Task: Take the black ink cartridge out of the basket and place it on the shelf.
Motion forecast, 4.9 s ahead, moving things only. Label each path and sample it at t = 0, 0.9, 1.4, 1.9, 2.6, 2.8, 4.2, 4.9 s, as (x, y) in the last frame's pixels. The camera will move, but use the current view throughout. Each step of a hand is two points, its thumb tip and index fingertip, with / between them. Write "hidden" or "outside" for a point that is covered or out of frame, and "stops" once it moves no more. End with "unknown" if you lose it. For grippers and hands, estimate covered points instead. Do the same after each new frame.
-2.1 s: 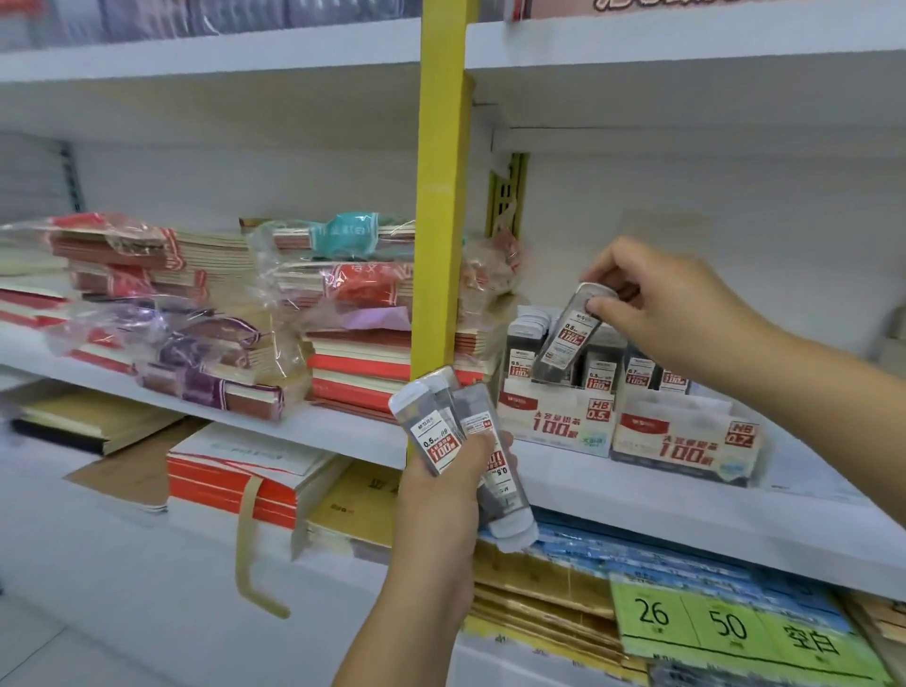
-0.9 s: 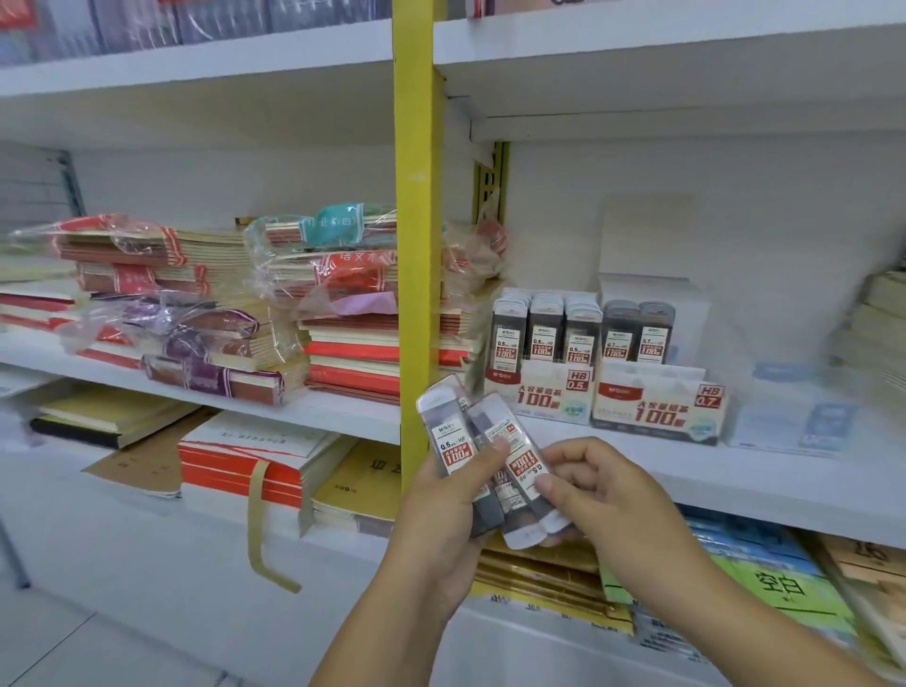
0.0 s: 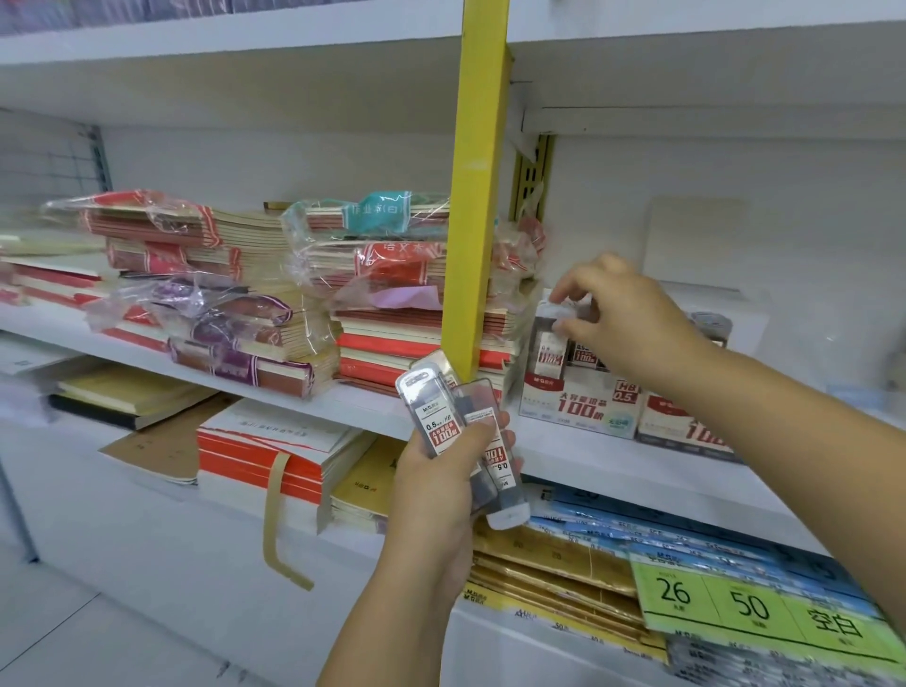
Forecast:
white-capped pencil lead case: (494, 453) (605, 434) (575, 303) (550, 347) stops
white-capped pencil lead case: hidden hidden (497, 418) (530, 436) (681, 524) (680, 543) (589, 349) (589, 349)
white-capped pencil lead case: (442, 429) (504, 444) (473, 435) (500, 448) (581, 485) (599, 491) (528, 432) (641, 460)
white-capped pencil lead case: hidden hidden hidden (516, 436) (581, 459) hidden (497, 428) (567, 465)
left hand: (484, 416)/(477, 397) (537, 436)/(530, 411) (511, 422)/(502, 405) (547, 444)/(541, 421) (615, 476)/(607, 469) (622, 482)/(621, 489) (536, 424)/(541, 409) (608, 491)/(603, 465)
right hand: (550, 318)/(547, 296) (662, 430)/(662, 422) (587, 268)/(591, 254) (591, 334)/(569, 309) (660, 467)/(647, 449) (652, 482)/(637, 465) (599, 321)/(594, 285) (647, 413)/(643, 387)

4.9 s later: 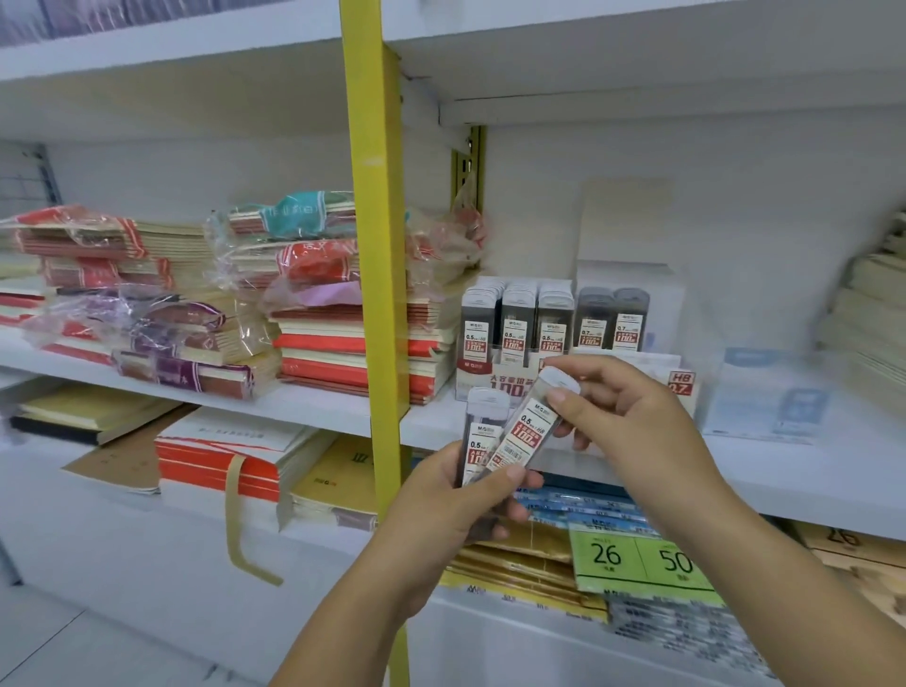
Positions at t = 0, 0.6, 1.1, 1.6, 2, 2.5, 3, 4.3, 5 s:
white-capped pencil lead case: (527, 429) (506, 324) (500, 320) (500, 320) hidden hidden hidden hidden hidden
white-capped pencil lead case: (481, 442) (440, 426) (474, 421) (554, 311) (516, 320) (514, 335) stops
left hand: (521, 463)/(520, 439) (449, 411)/(465, 404) (480, 418)/(493, 415) (491, 414)/(488, 367) (516, 427)/(488, 360) (517, 490)/(525, 448) outside outside outside
right hand: (548, 386)/(544, 362) (511, 287)/(520, 268) (515, 349)/(500, 318) (588, 265)/(597, 256) (509, 274)/(513, 267) (587, 401)/(569, 380) outside outside outside

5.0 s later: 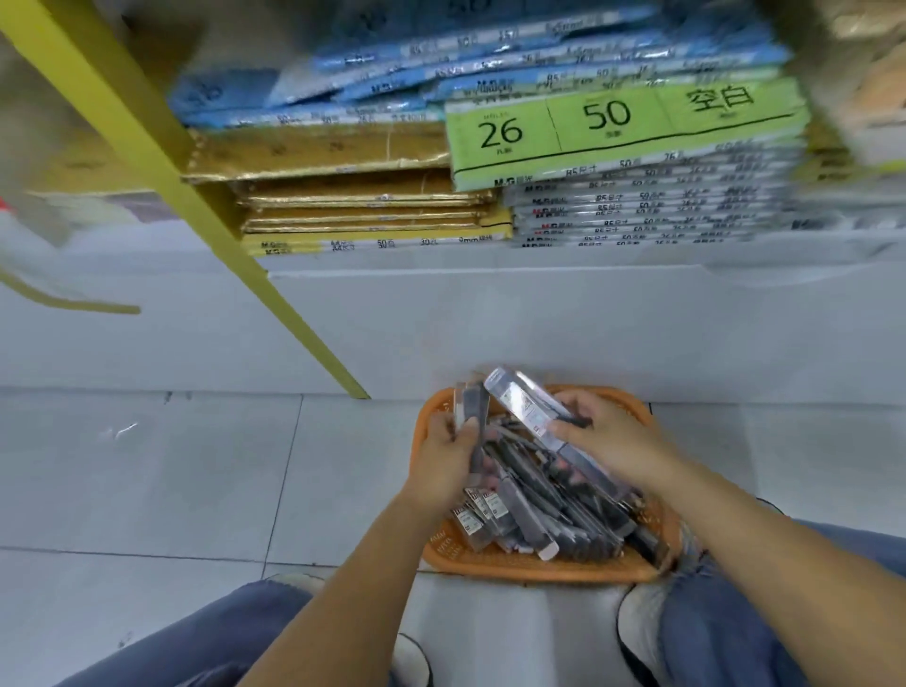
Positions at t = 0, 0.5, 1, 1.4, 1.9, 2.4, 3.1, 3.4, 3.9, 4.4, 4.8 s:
white-capped pencil lead case: hidden (598, 411) (593, 186) (482, 44) (440, 119) hidden outside stops
white-capped pencil lead case: hidden hidden (423, 165) (395, 80) (324, 58) outside outside outside outside outside hidden
grey-capped pencil lead case: (527, 408) (483, 354) (338, 194) (307, 110) (227, 90) outside outside outside outside outside outside
grey-capped pencil lead case: hidden (412, 248) outside outside outside outside outside hidden outside outside outside
grey-capped pencil lead case: hidden (379, 292) (90, 89) outside outside outside outside outside outside outside outside
left hand: (473, 417)/(476, 421) (476, 303)/(470, 300) (289, 82)/(292, 64) outside outside outside outside unknown
right hand: (546, 425)/(545, 405) (528, 382)/(511, 341) (513, 155)/(496, 134) outside (427, 57)/outside unknown

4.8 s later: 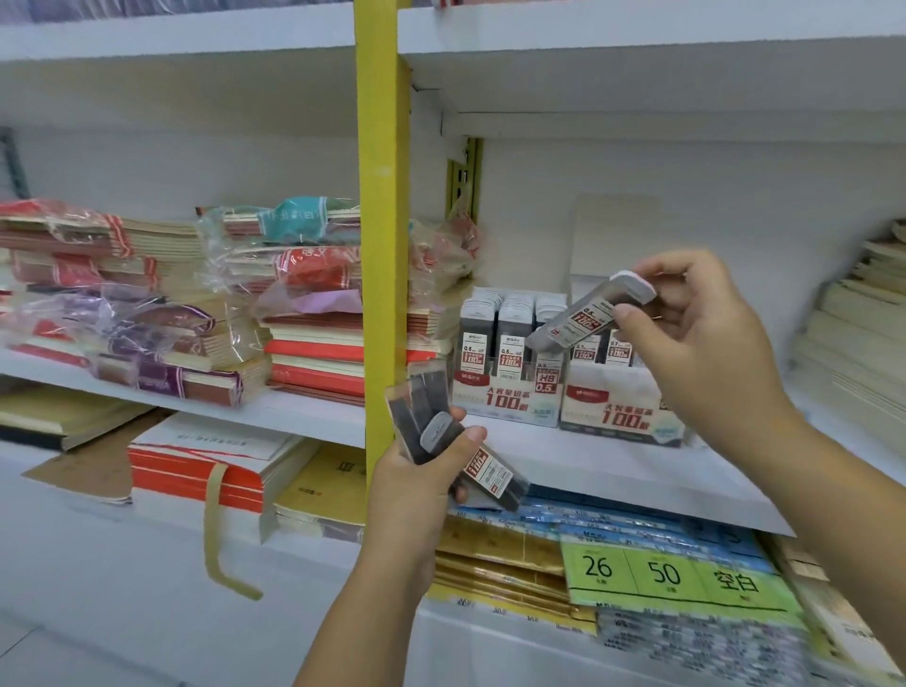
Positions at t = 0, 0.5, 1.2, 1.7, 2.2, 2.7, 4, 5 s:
white-capped pencil lead case: (589, 316) (548, 351) stops
grey-capped pencil lead case: (483, 467) (476, 449) (477, 439) (513, 453) (643, 307) (626, 321) (657, 344) (660, 348)
grey-capped pencil lead case: (432, 391) (415, 381) (403, 373) (444, 393) (509, 384) (522, 376) (566, 402) (643, 447)
grey-capped pencil lead case: (408, 424) (396, 413) (387, 408) (424, 417) (485, 417) (503, 418) (542, 438) (595, 483)
left hand: (480, 429)/(468, 415) (466, 409)/(452, 394) (461, 405)/(445, 391) (481, 418)/(482, 410) (500, 402)/(519, 399) (517, 398)/(536, 392) (556, 425)/(568, 411) (613, 459)/(634, 449)
right hand: (613, 308)/(629, 284) (555, 320)/(550, 302) (553, 345)/(543, 325) (523, 464)/(519, 379) (639, 313)/(690, 258) (631, 309)/(642, 273) (674, 309)/(669, 295) (662, 425)/(644, 415)

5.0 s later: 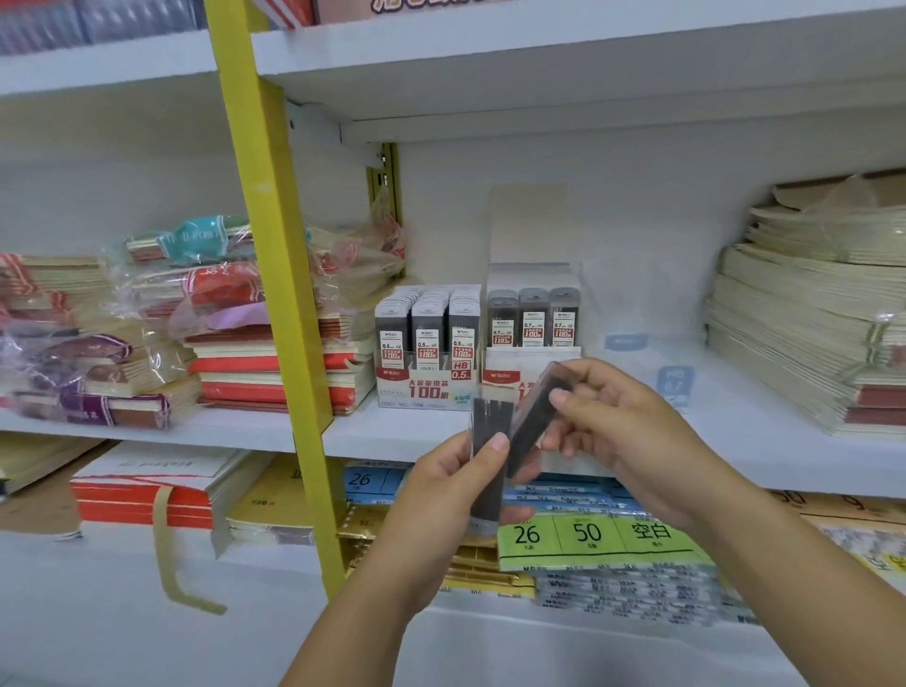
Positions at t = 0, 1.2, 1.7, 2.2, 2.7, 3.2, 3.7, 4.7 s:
grey-capped pencil lead case: (535, 418) (570, 275) (565, 321) (557, 323) (557, 323) hidden hidden hidden
grey-capped pencil lead case: (490, 456) (432, 379) (444, 389) (486, 431) (497, 431) (532, 321) (554, 314) hidden
left hand: (502, 433)/(526, 421) (453, 378)/(465, 373) (461, 394)/(472, 389) (513, 439)/(515, 427) (468, 426)/(468, 412) (482, 392)/(471, 349) (481, 406)/(461, 349) outside
right hand: (546, 396)/(534, 389) (574, 265)/(567, 228) (561, 287)/(558, 281) (516, 394)/(504, 401) (541, 454)/(528, 422) (549, 321)/(536, 256) (563, 299)/(562, 277) outside

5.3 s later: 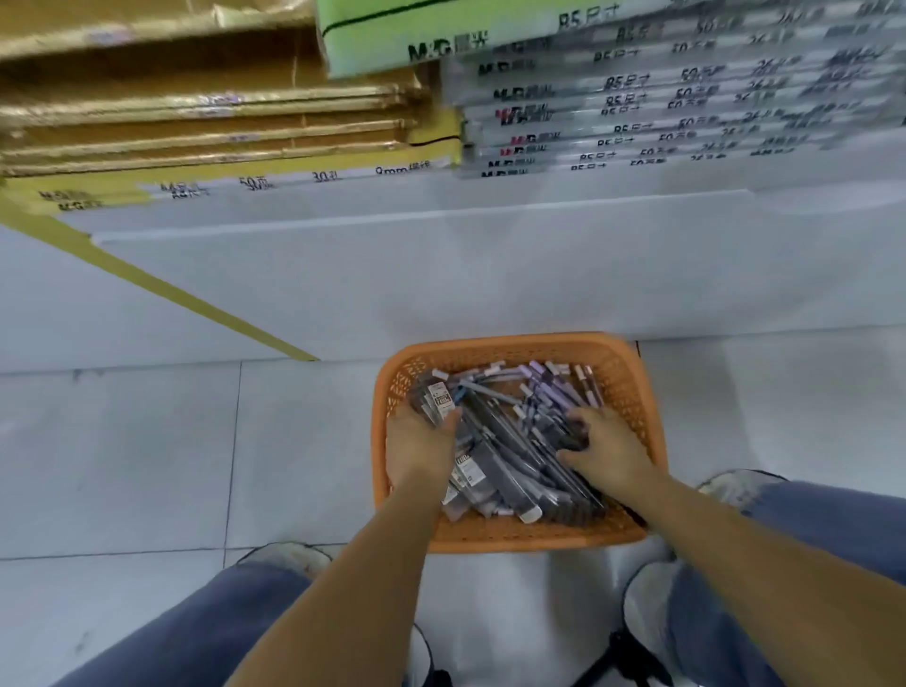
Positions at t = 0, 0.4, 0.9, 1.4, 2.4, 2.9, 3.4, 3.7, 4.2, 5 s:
grey-capped pencil lead case: hidden hidden (560, 437) (584, 397) hidden hidden hidden hidden hidden hidden
bunch of pencil lead cases: (437, 401) (437, 403) (430, 425) (434, 433) hidden hidden hidden hidden hidden hidden
left hand: (459, 406)/(421, 402) (453, 415)/(436, 408) (453, 453)/(433, 437) (476, 416)/(476, 430) unknown
right hand: (556, 453)/(565, 414) (560, 446)/(564, 409) (562, 457)/(564, 424) (574, 386)/(570, 340) unknown

